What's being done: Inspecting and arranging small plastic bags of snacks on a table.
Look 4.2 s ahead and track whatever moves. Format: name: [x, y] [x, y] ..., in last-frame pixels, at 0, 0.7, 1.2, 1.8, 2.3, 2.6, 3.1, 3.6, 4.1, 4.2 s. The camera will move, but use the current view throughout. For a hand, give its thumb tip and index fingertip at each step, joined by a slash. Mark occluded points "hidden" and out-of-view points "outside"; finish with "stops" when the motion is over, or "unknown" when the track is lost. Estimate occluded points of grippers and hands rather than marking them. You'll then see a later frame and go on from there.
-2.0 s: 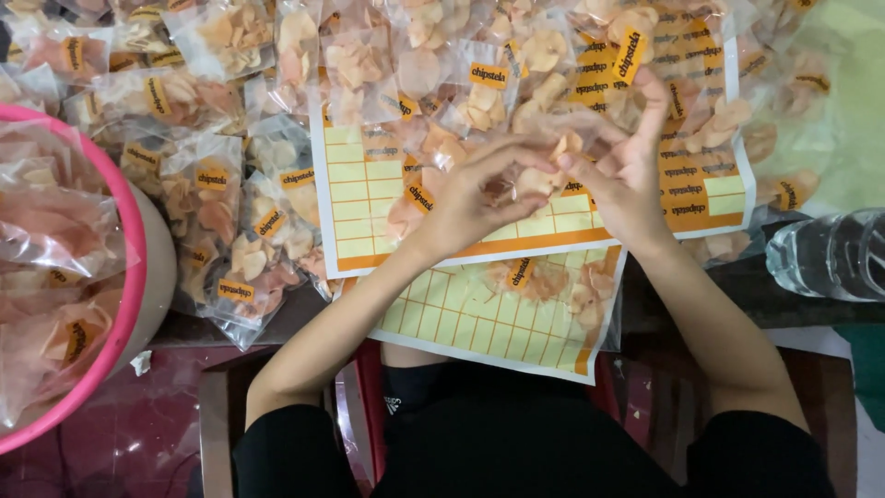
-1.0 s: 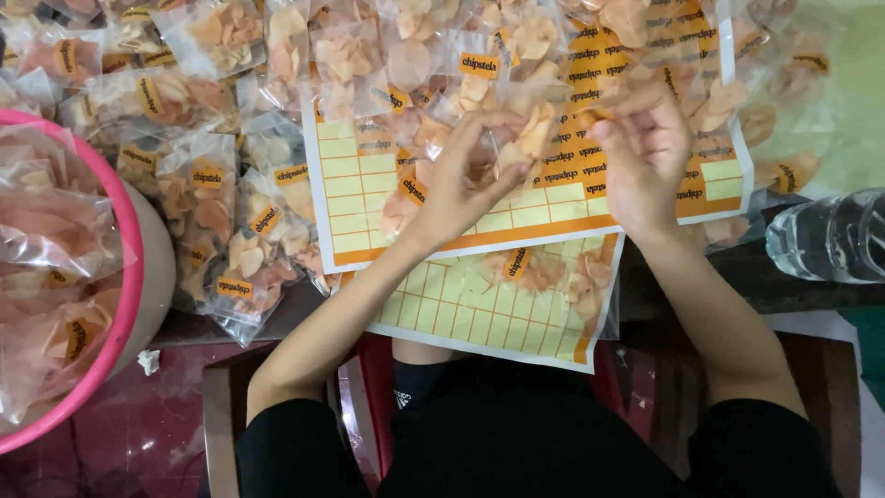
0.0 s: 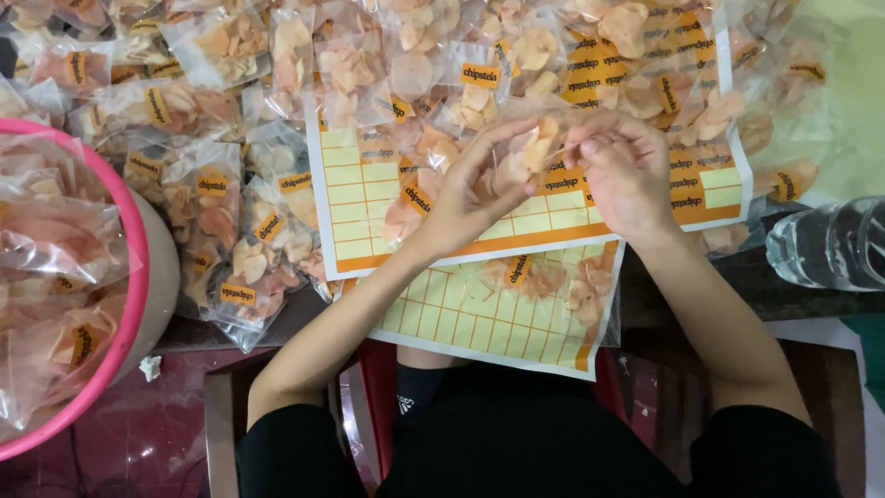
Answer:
orange chipstela sticker: [564, 149] [576, 135] [571, 147] [545, 166] [538, 163] [536, 167] stops
left hand: [537, 184]/[536, 121] [532, 173]/[509, 116] [537, 187]/[522, 115] [540, 190]/[515, 107] [525, 176]/[513, 111] [528, 180]/[517, 115] [528, 182]/[522, 124] [528, 183]/[523, 129] [516, 176]/[525, 127] [516, 175]/[525, 127]
right hand: [578, 146]/[573, 140] [568, 141]/[581, 118] [578, 141]/[583, 138] [555, 164]/[558, 152] [545, 163]/[557, 149] [545, 166]/[557, 155] stops

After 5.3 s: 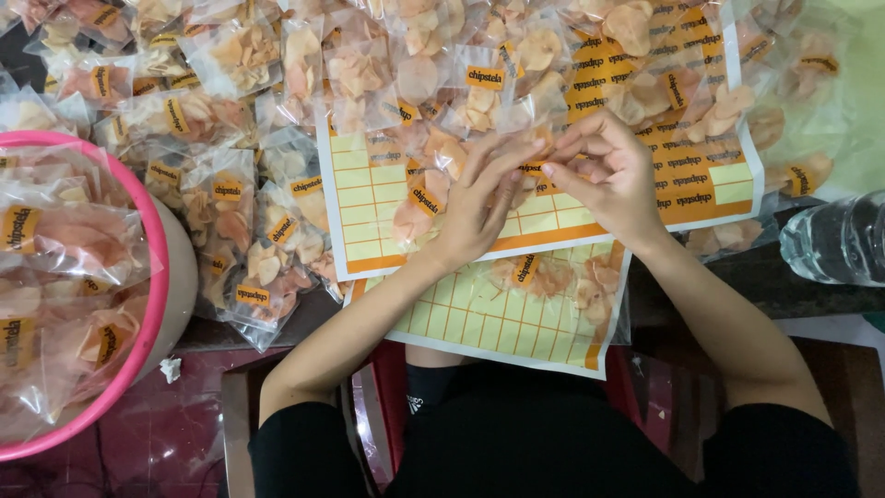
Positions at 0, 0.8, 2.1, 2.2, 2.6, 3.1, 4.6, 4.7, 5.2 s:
small clear bag of chips: [534, 159] [532, 162] [528, 168] [528, 169] [518, 169] [525, 172] [526, 183] stops
left hand: [515, 172]/[536, 144] [518, 173]/[535, 135] [511, 170]/[521, 123] [516, 175]/[520, 127] [514, 169]/[508, 124] [507, 166]/[512, 127] [526, 182]/[535, 153] [528, 183]/[534, 155] [536, 177]/[529, 150]
right hand: [544, 166]/[560, 147] [540, 164]/[555, 151] [548, 154]/[561, 136] [551, 153]/[565, 137] [535, 169]/[554, 137] [541, 166]/[562, 134] [531, 183]/[532, 155] [533, 182]/[534, 153] [529, 180]/[526, 151]

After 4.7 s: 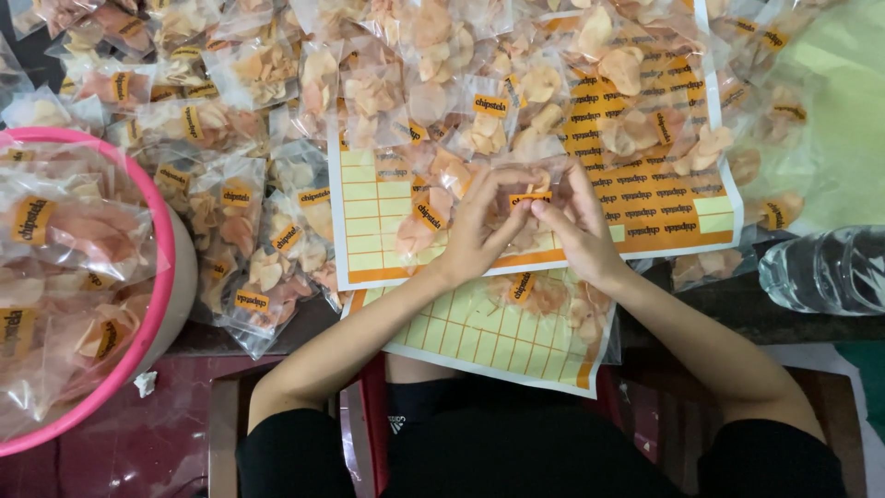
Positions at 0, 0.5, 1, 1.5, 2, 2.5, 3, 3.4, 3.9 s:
left hand: [532, 201]/[538, 175] [539, 196]/[534, 171] [539, 207]/[540, 162] [512, 187]/[533, 153] [508, 185]/[529, 156] [505, 180]/[530, 149] [530, 191]/[531, 148] [538, 203]/[530, 152] [530, 201]/[528, 152]
right hand: [535, 202]/[536, 175] [532, 199]/[531, 173] [535, 201]/[529, 176] [539, 191]/[527, 165] [544, 194]/[530, 167] [549, 192]/[528, 164] [548, 185]/[527, 151] [537, 202]/[526, 162] [537, 198]/[527, 165]

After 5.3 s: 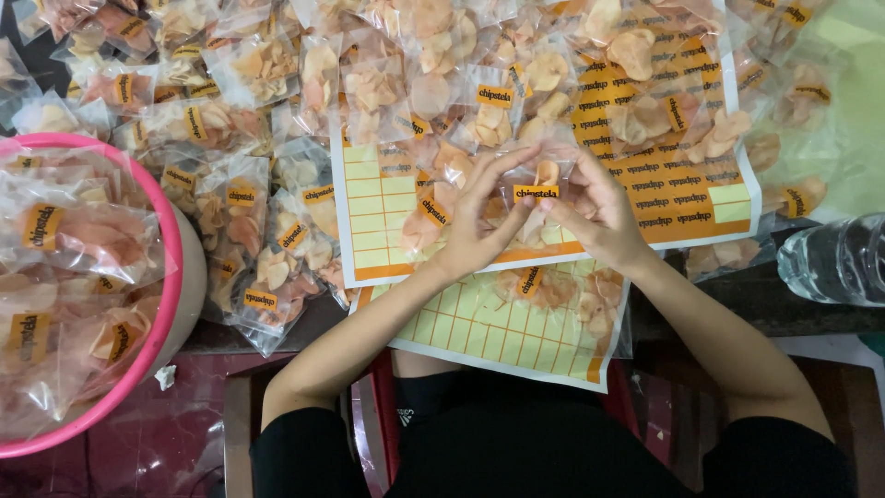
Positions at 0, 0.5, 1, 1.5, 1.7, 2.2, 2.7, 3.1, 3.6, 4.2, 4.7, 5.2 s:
left hand: [535, 196]/[534, 146] [531, 194]/[535, 144] [541, 203]/[537, 165] [547, 207]/[545, 185] [548, 205]/[544, 190] [545, 203]/[544, 191] [538, 193]/[543, 185] [534, 194]/[539, 186] [553, 205]/[545, 187] [549, 204]/[541, 185] [547, 202]/[540, 189] [542, 201]/[537, 186]
right hand: [542, 203]/[537, 163] [552, 200]/[535, 162] [550, 199]/[532, 156] [562, 192]/[537, 154] [555, 200]/[538, 160] [548, 201]/[534, 166] [557, 197]/[537, 155] [551, 201]/[534, 154] [560, 199]/[539, 158] [553, 199]/[536, 157] stops

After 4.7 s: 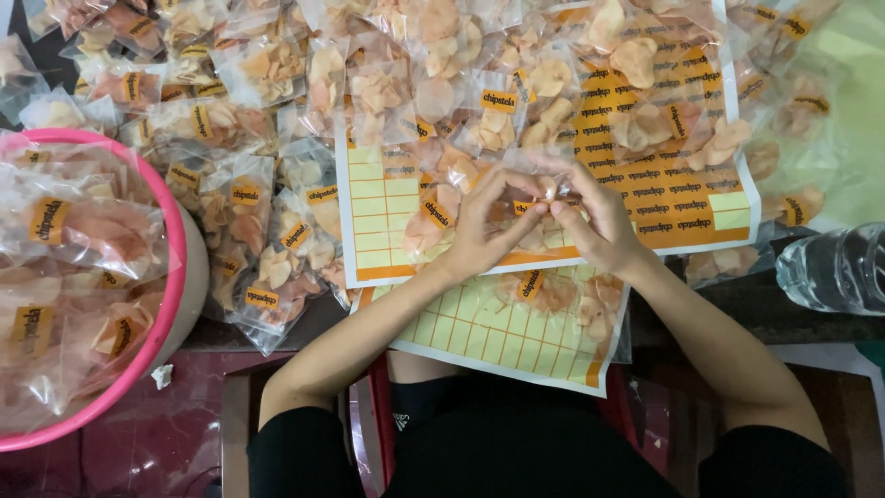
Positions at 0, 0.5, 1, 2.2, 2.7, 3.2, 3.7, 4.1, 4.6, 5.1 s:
left hand: [548, 206]/[542, 193] [544, 204]/[540, 190] [544, 205]/[543, 190] [539, 202]/[550, 182] [542, 205]/[549, 186] [545, 204]/[552, 184] [529, 198]/[549, 183] [535, 202]/[547, 182] [527, 201]/[546, 184] [533, 206]/[547, 181]
right hand: [551, 203]/[536, 160] [551, 205]/[537, 166] [556, 207]/[540, 169] [543, 205]/[534, 155] [546, 208]/[534, 159] [546, 211]/[542, 156] [554, 214]/[543, 155] [542, 219]/[538, 157] [551, 215]/[542, 159] [550, 215]/[538, 158]

